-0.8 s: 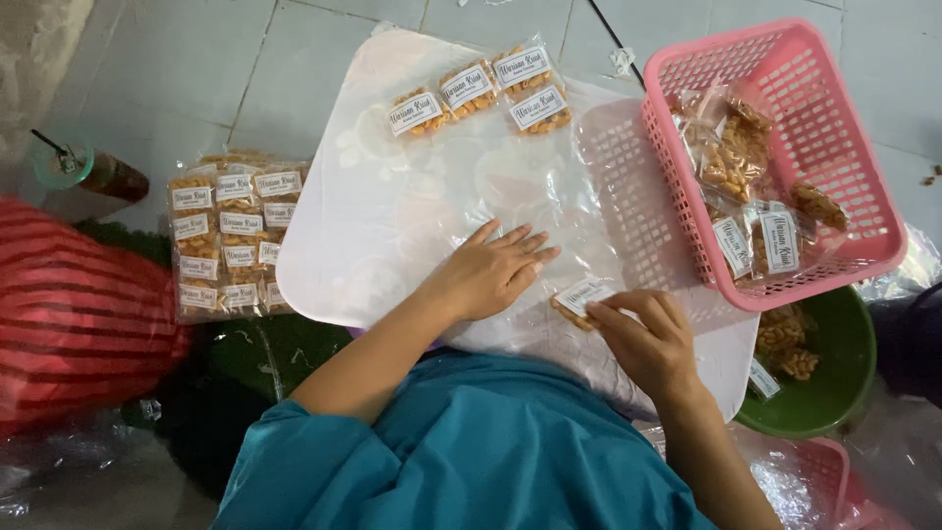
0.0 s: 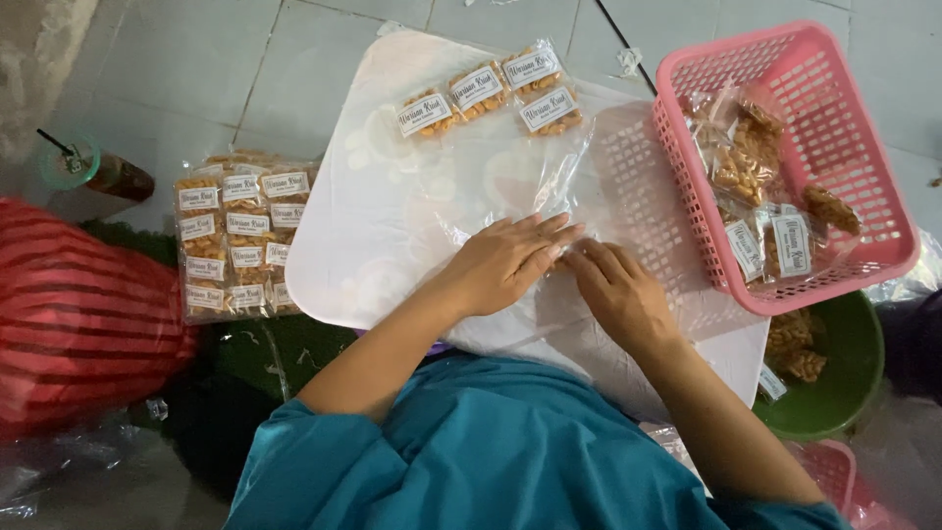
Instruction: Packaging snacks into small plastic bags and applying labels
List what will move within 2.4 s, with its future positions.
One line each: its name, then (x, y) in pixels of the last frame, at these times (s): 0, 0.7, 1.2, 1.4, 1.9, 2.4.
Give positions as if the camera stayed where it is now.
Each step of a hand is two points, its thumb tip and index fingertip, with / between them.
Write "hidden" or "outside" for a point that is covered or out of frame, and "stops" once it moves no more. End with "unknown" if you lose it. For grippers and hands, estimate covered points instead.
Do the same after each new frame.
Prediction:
small labeled snack packet: hidden hidden (490, 168) (490, 151) (499, 133) (500, 134)
left hand: (553, 250)/(580, 228) (567, 257)/(587, 232) (572, 263)/(598, 232) (574, 269)/(601, 234) (475, 183)/(481, 145) (476, 181)/(482, 142)
right hand: (579, 265)/(567, 254) (539, 251)/(539, 228) (502, 219)/(496, 178) (504, 208)/(494, 170) (504, 218)/(509, 159) (493, 225)/(511, 170)

